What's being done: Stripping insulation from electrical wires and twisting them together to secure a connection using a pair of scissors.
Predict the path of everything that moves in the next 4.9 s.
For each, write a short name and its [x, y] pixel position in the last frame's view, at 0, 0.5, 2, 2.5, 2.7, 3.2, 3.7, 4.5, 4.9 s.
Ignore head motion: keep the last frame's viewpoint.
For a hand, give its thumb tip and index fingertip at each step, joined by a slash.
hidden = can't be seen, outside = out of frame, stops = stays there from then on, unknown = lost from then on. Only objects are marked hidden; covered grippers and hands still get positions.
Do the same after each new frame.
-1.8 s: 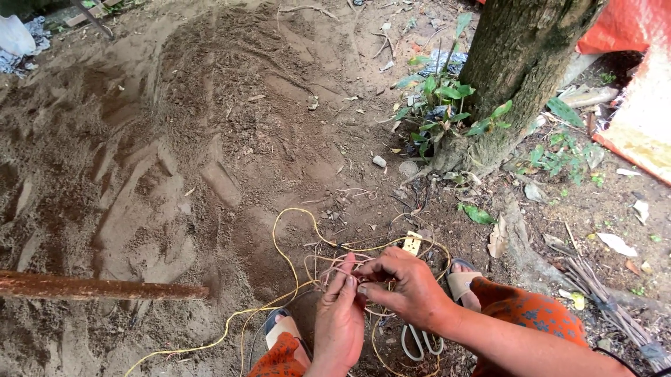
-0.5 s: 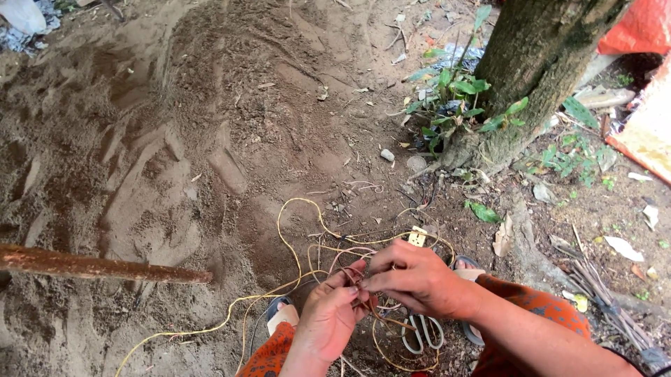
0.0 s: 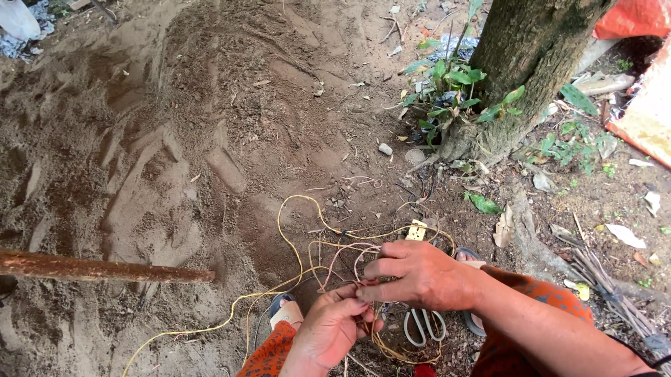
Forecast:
pink electrical wire: [354, 281] [358, 284] [355, 277] [353, 279] [346, 270] [349, 267] [340, 263] [351, 231] [395, 196]
left hand: [364, 301]/[371, 290] [373, 312]/[380, 305] [371, 307]/[371, 267] [368, 295]/[359, 270] [364, 293]/[353, 270] [361, 289]/[346, 245] [350, 292]/[342, 239] [377, 249]/[369, 238] [411, 217]/[391, 187]
right hand: [384, 299]/[369, 294] [388, 310]/[386, 304] [379, 304]/[385, 300] [379, 287]/[383, 290] [384, 278]/[378, 269] [372, 289]/[366, 282] [362, 283]/[369, 280] [395, 224]/[394, 231] [437, 190]/[440, 202]

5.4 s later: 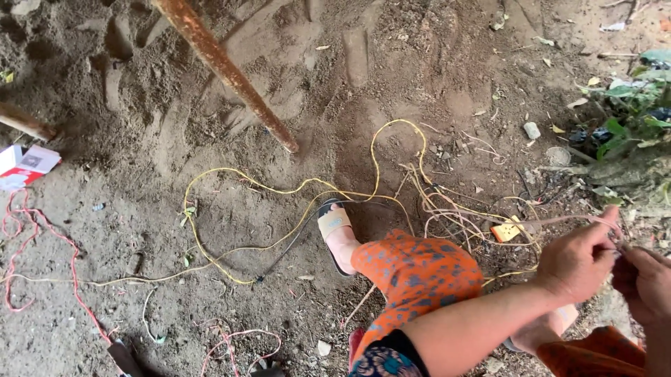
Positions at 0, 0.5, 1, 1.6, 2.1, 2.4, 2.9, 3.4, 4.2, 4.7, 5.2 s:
large metal scissors with grey handles: [482, 311] [482, 311] [482, 311] [482, 311] [482, 311] [482, 311] [482, 311] [482, 311] [482, 311] [446, 308] [448, 310]
pink electrical wire: [582, 219] [525, 214] [539, 225] [546, 229] [555, 238] [561, 245] [556, 241] [552, 233] [526, 220] [415, 208] [428, 209]
left hand: [606, 246]/[613, 207] [564, 245]/[558, 196] [540, 247]/[539, 201] [553, 257]/[541, 204] [551, 267]/[548, 214] [558, 274]/[559, 220] [559, 275]/[564, 248] [561, 256]/[557, 215] [548, 233]/[511, 173] [357, 176]/[369, 194] [402, 209]/[401, 174]
right hand: [631, 250]/[625, 259] [590, 257]/[593, 234] [576, 273]/[581, 261] [577, 264]/[591, 264] [596, 287]/[596, 271] [597, 293]/[603, 289] [589, 278]/[604, 284] [608, 265]/[602, 258] [580, 246]/[575, 246] [448, 325]/[455, 327] [458, 321]/[462, 325]

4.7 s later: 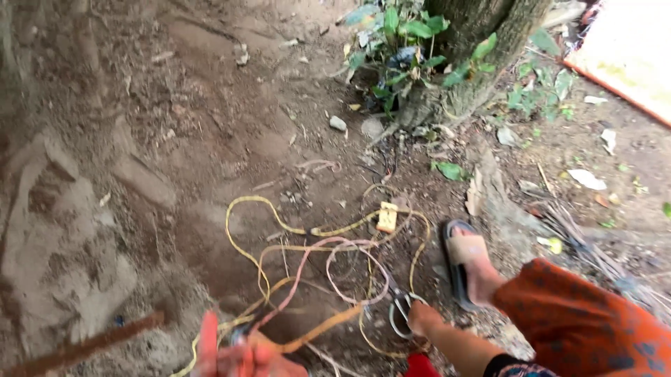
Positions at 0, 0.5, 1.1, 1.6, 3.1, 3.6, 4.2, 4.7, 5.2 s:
large metal scissors with grey handles: [402, 303] [402, 309] [503, 208] [533, 282] [544, 277] [581, 322] [470, 351] [493, 318] [482, 334]
pink electrical wire: [288, 293] [289, 304] [333, 228] [418, 259] [564, 267] [550, 303] [337, 329] [393, 354] [387, 351]
left hand: [209, 329]/[236, 329] [263, 335]/[239, 298] [336, 248]/[311, 204] [476, 313]/[381, 195] [655, 305]/[543, 184] [641, 363]/[576, 284] outside/[324, 260] outside/[437, 363] outside/[405, 339]
right hand: [412, 318]/[418, 313] [413, 314]/[418, 313] [487, 250]/[490, 222] [540, 336]/[509, 310] [555, 297]/[526, 273] outside/[573, 319] outside [460, 375]/[469, 349] outside/[458, 358]

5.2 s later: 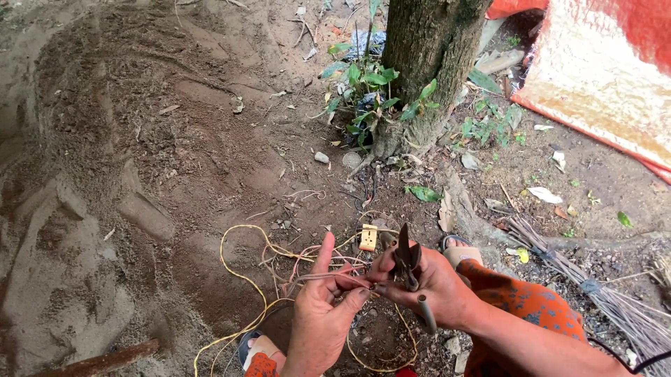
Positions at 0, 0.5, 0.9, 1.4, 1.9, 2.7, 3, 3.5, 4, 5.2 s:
large metal scissors with grey handles: [409, 274] [400, 263] [425, 261] [402, 275] [401, 278] [422, 249] [407, 255] [412, 239] [411, 259] [406, 266]
pink electrical wire: [338, 276] [342, 273] [337, 263] [344, 264] [341, 263] [350, 253] [353, 257] [353, 255] [350, 260] [346, 257]
left hand: [368, 300]/[351, 272] [368, 292]/[355, 269] [363, 286]/[337, 238] [365, 279]/[356, 247] [370, 280]/[348, 239] [370, 271]/[338, 227] [375, 274]/[343, 228] [373, 272]/[341, 228] [366, 273]/[360, 236] [365, 273]/[341, 233]
right hand: [384, 298]/[383, 277] [377, 286]/[386, 272] [402, 275]/[400, 257] [387, 298]/[385, 272] [381, 287]/[387, 268] [395, 265]/[401, 251] [388, 270]/[394, 255] [390, 259]/[396, 250] [385, 282]/[390, 259] [382, 278]/[386, 256]

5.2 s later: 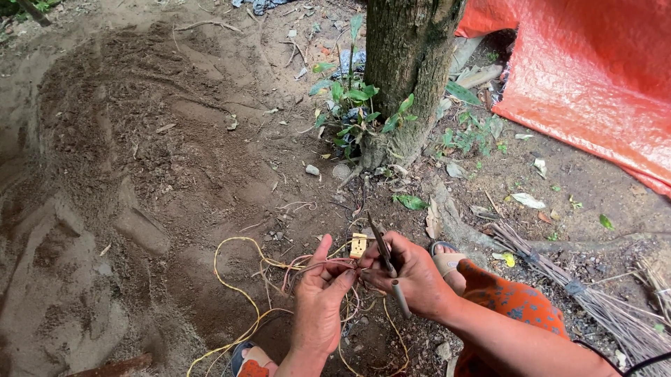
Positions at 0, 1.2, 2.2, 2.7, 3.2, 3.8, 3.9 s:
large metal scissors with grey handles: [390, 268] [390, 254] [391, 239] [395, 245] [400, 254] [393, 277] [393, 276]
pink electrical wire: [333, 262] [334, 266] [337, 272] [334, 269] [338, 269] [333, 277] [331, 275]
left hand: [351, 276]/[329, 239] [341, 270]/[337, 236] [364, 309]/[334, 231] [350, 291]/[325, 234] [355, 293]/[328, 240] [355, 297]/[321, 253] [350, 299]/[314, 250]
right hand: [368, 281]/[370, 260] [367, 274]/[374, 262] [367, 263]/[372, 256] [379, 279]/[380, 257] [375, 291]/[381, 268] [362, 300]/[376, 273] [362, 300]/[375, 272]

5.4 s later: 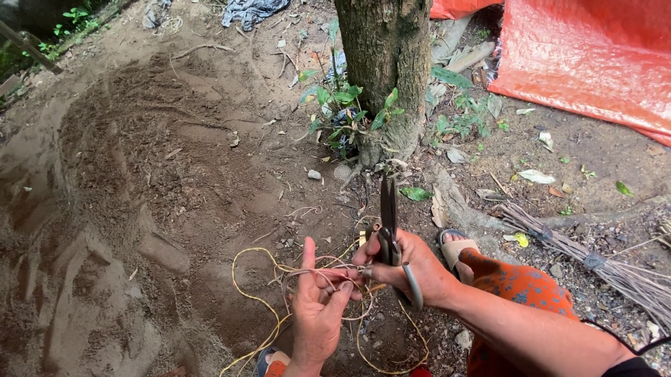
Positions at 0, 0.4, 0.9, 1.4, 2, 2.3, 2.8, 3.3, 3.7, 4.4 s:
large metal scissors with grey handles: [392, 245] [381, 266] [379, 255] [384, 280] [379, 276] [375, 251] [390, 242] [381, 275] [377, 245] [377, 271]
left hand: [346, 287]/[305, 241] [352, 297]/[311, 247] [353, 294]/[314, 248] [344, 297]/[324, 243] [347, 298]/[323, 245] [350, 293]/[309, 254] [338, 289]/[303, 242] [349, 296]/[320, 242] [351, 289]/[306, 251] [343, 289]/[330, 245]
right hand: [372, 277]/[372, 254] [361, 295]/[367, 271] [358, 286]/[363, 269] [368, 305]/[366, 281] [354, 291]/[361, 277] [357, 281]/[360, 269] [369, 277]/[370, 258] [357, 289]/[365, 274] [359, 276]/[362, 268] [366, 293]/[362, 272]

